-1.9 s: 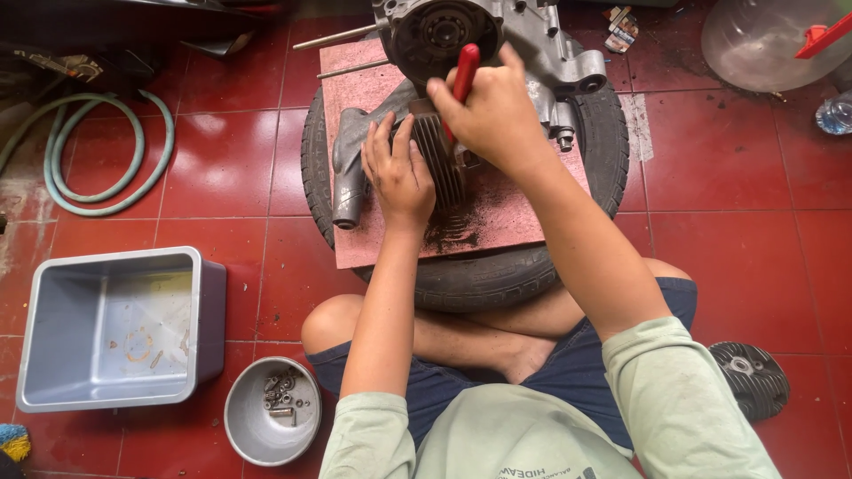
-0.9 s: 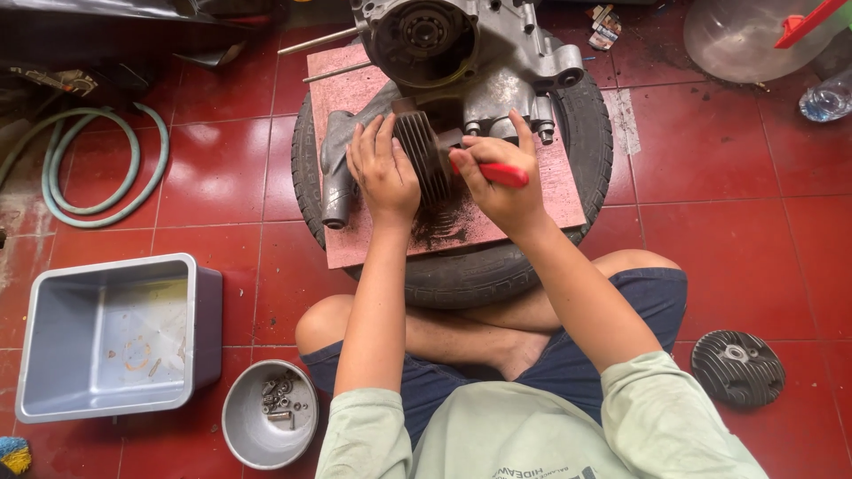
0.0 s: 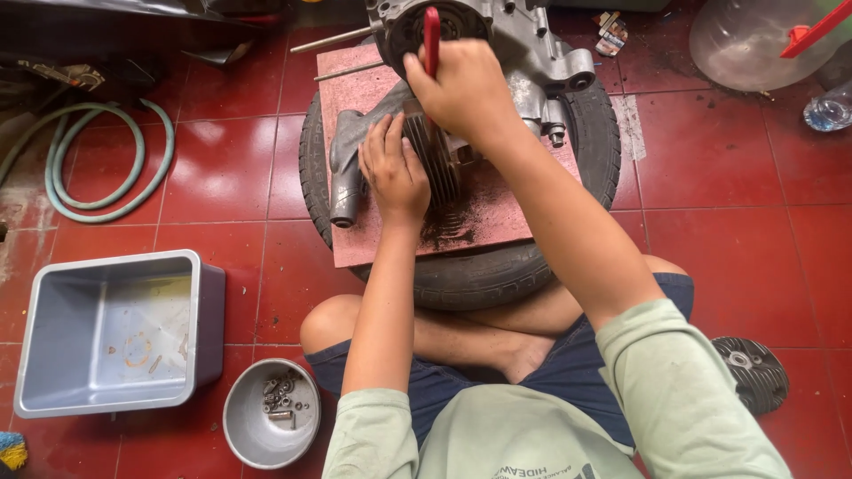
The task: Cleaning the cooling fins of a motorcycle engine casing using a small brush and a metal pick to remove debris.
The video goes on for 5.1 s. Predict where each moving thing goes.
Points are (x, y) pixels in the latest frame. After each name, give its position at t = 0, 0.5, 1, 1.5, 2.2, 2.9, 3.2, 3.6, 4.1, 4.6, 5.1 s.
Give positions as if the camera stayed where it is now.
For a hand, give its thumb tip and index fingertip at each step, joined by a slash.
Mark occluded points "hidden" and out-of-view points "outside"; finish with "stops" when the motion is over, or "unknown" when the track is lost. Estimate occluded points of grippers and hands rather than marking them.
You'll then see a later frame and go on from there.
red-handled brush: (431, 69) (421, 77) (424, 63) (425, 57) (442, 74) (460, 105) (480, 122) (478, 146) (446, 87) (426, 73) (428, 77)
right hand: (412, 57)/(433, 90) (400, 65)/(416, 98) (404, 47)/(421, 79) (403, 40)/(420, 62) (418, 61)/(440, 87) (434, 94)/(452, 125) (456, 106)/(473, 136) (455, 137)/(469, 154) (424, 67)/(443, 98) (400, 54)/(421, 77) (401, 63)/(424, 86)

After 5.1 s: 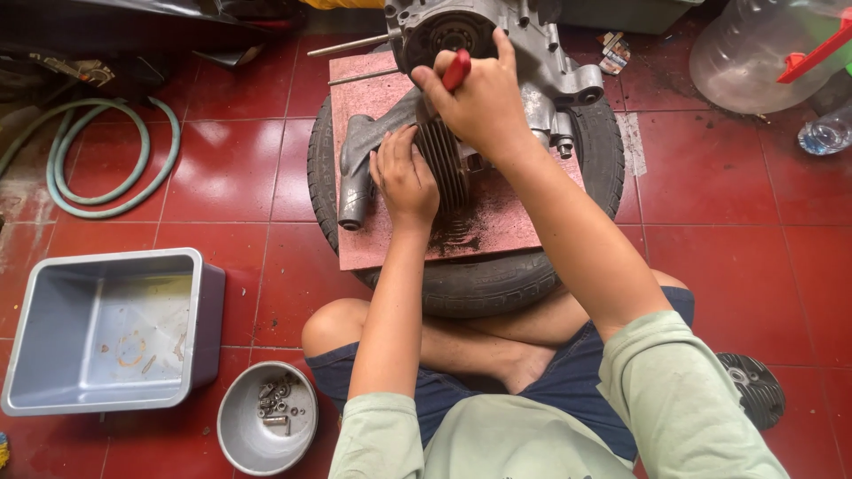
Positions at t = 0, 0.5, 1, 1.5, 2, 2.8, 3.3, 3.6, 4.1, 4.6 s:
red-handled brush: (446, 84) (440, 88) (437, 93) (442, 105) (457, 143) (487, 197) (498, 217) (497, 202) (470, 183) (460, 156)
right hand: (420, 69)/(441, 93) (416, 68)/(432, 95) (414, 79)/(435, 112) (419, 94)/(435, 123) (433, 139)/(453, 156) (462, 188)/(484, 203) (487, 199)/(497, 213) (484, 182)/(495, 199) (455, 176)/(462, 195) (442, 136)/(458, 163)

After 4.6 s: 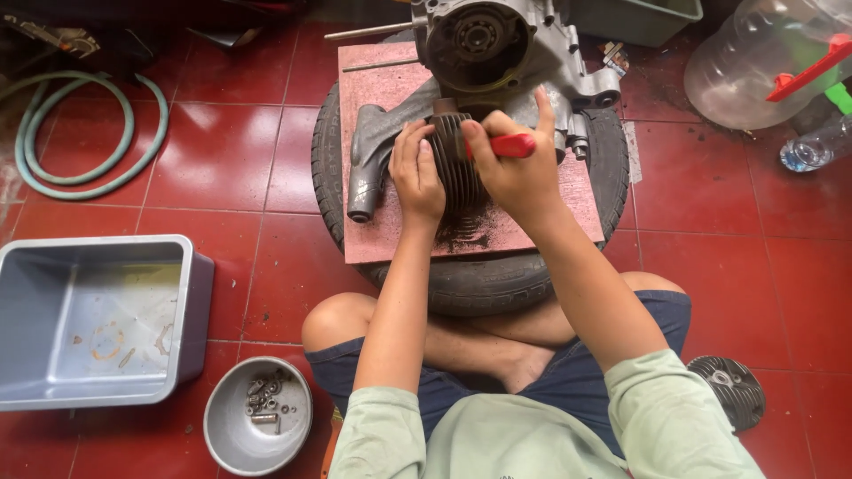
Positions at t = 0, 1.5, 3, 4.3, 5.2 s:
red-handled brush: (485, 145) (485, 233) (498, 216) (485, 185) (508, 225)
left hand: (423, 146)/(435, 130) (425, 144)/(434, 129) (428, 144)/(434, 130) (429, 146)/(438, 128) (441, 131)/(445, 111)
right hand: (470, 123)/(481, 152) (470, 227)/(477, 243) (481, 213)/(488, 226) (476, 181)/(480, 201) (495, 226)/(498, 232)

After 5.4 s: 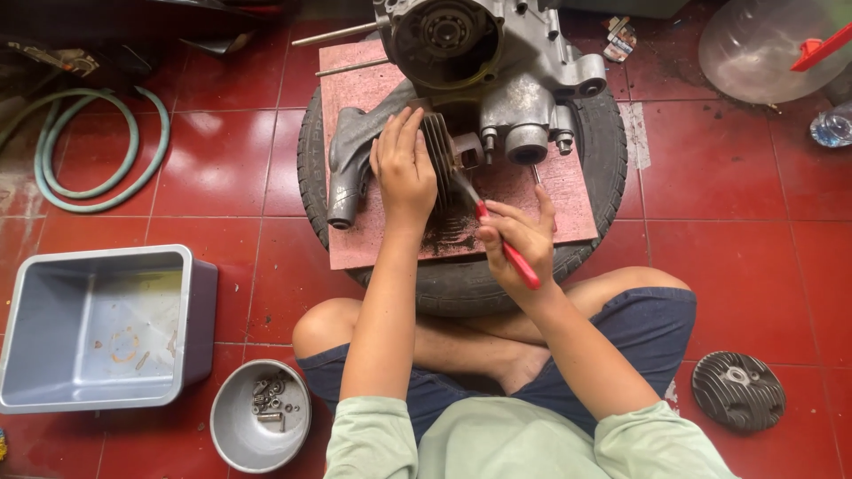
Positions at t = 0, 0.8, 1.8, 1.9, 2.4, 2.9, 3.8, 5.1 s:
red-handled brush: (490, 226) (481, 239) (490, 233) (498, 221) (489, 232) (482, 211) (411, 55) (442, 73)
left hand: (418, 133)/(422, 109) (419, 134)/(423, 110) (420, 134)/(424, 111) (420, 134)/(423, 111) (416, 135)/(420, 110) (401, 142)/(403, 111) stops
right hand: (480, 229)/(479, 229) (471, 241)/(474, 247) (481, 224)/(481, 239) (488, 229)/(484, 227) (482, 226)/(483, 237) (458, 200)/(477, 217) (386, 35)/(425, 73) (417, 67)/(440, 105)

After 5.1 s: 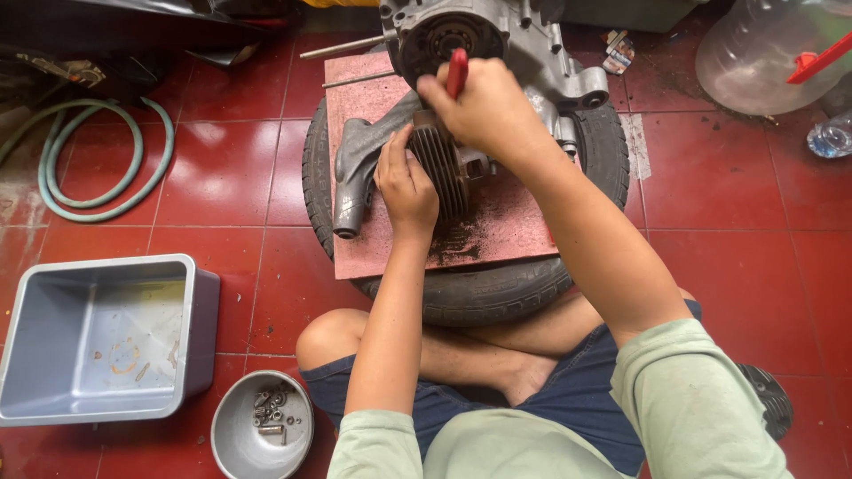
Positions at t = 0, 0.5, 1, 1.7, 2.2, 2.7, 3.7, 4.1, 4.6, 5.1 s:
red-handled brush: (450, 88) (461, 94) (471, 111) (476, 161) (491, 211) (495, 251) (463, 276) (462, 265) (467, 265) (474, 269)
left hand: (408, 158)/(410, 127) (409, 157)/(411, 129) (407, 156)/(411, 130) (406, 154)/(416, 132) (405, 157)/(417, 138) (431, 235)/(411, 206) (437, 245)/(428, 221) (429, 251)/(428, 222) stops
right hand: (426, 83)/(448, 119) (436, 82)/(453, 110) (445, 93)/(463, 125) (449, 148)/(474, 177) (478, 200)/(484, 226) (481, 252)/(479, 247) (447, 275)/(449, 275) (446, 268)/(448, 263) (453, 272)/(452, 269) (465, 281)/(460, 272)

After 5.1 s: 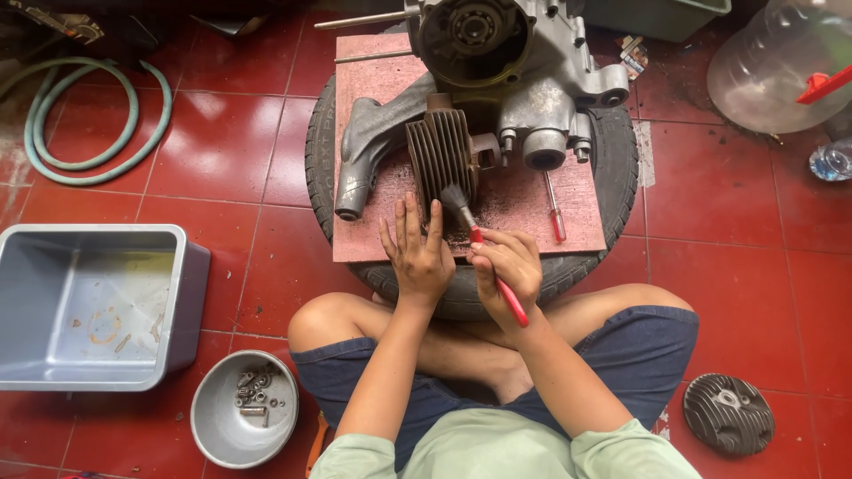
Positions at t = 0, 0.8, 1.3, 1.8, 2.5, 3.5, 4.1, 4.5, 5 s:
red-handled brush: (482, 247) (493, 247) (497, 241) (537, 242) (518, 203) (471, 165) (498, 171) (568, 232) (504, 173)
left hand: (432, 233)/(439, 200) (429, 230)/(438, 198) (426, 228)/(426, 198) (429, 243)/(430, 226) (463, 153)/(403, 137) (452, 159)/(397, 154) (472, 167)/(386, 134) (474, 176)/(401, 131) (476, 207)/(405, 162)
right hand: (472, 258)/(468, 250) (481, 240)/(478, 256) (485, 232)/(484, 239) (528, 253)/(525, 239) (495, 236)/(493, 223) (457, 200)/(456, 194) (490, 197)/(483, 188) (559, 241)/(548, 217) (467, 221)/(484, 177)

